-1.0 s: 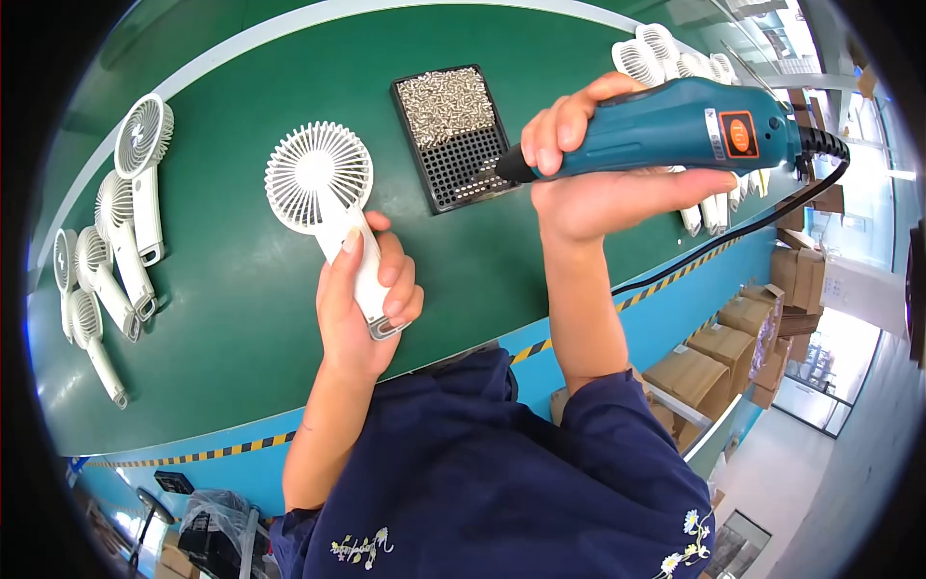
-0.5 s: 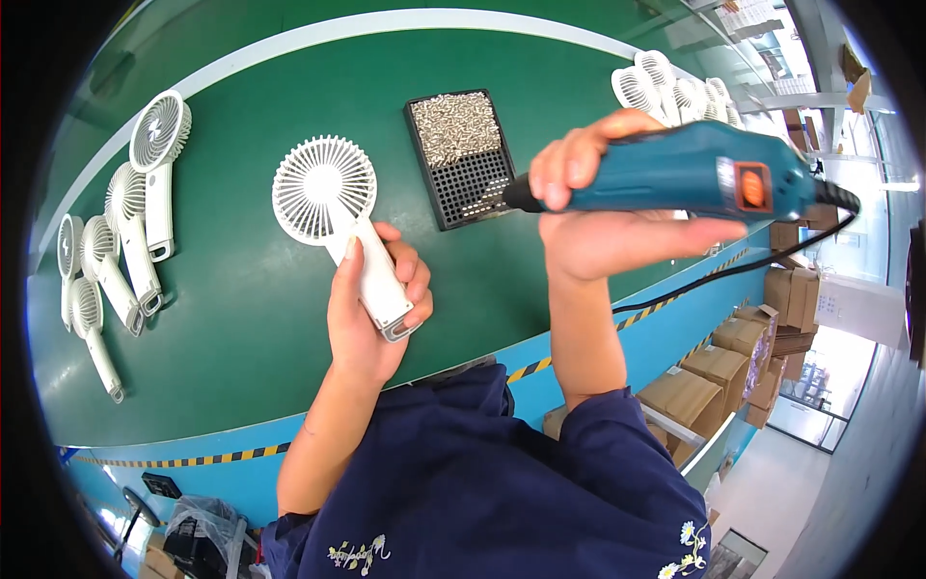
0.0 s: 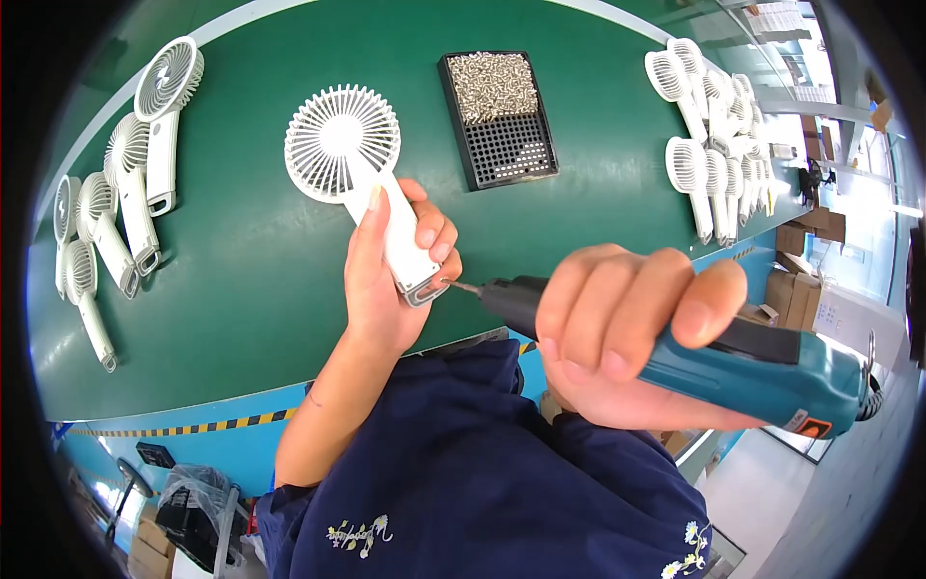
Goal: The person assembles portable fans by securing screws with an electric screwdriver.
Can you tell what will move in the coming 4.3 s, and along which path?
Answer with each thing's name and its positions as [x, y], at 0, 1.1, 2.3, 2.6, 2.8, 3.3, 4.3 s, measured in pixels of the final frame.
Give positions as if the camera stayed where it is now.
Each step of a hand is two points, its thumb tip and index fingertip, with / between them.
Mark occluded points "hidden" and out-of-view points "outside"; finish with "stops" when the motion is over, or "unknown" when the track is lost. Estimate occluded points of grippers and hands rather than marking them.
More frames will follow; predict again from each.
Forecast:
white handheld fan: [365, 182] [381, 198] [358, 198] [359, 201] [362, 199] [365, 201] [324, 207]
teal electric screwdriver: [680, 347] [694, 239] [681, 311] [665, 328] [657, 323] [646, 380] [486, 288]
left hand: [373, 191]/[422, 194] [458, 258]/[442, 208] [380, 194]/[423, 203] [383, 196]/[420, 209] [387, 198]/[424, 211] [384, 195]/[421, 218] [304, 205]/[364, 208]
right hand: [784, 419]/[709, 328] [800, 276]/[757, 199] [782, 378]/[734, 277] [766, 407]/[692, 299] [760, 423]/[663, 279] [610, 378]/[611, 341] [427, 316]/[430, 303]

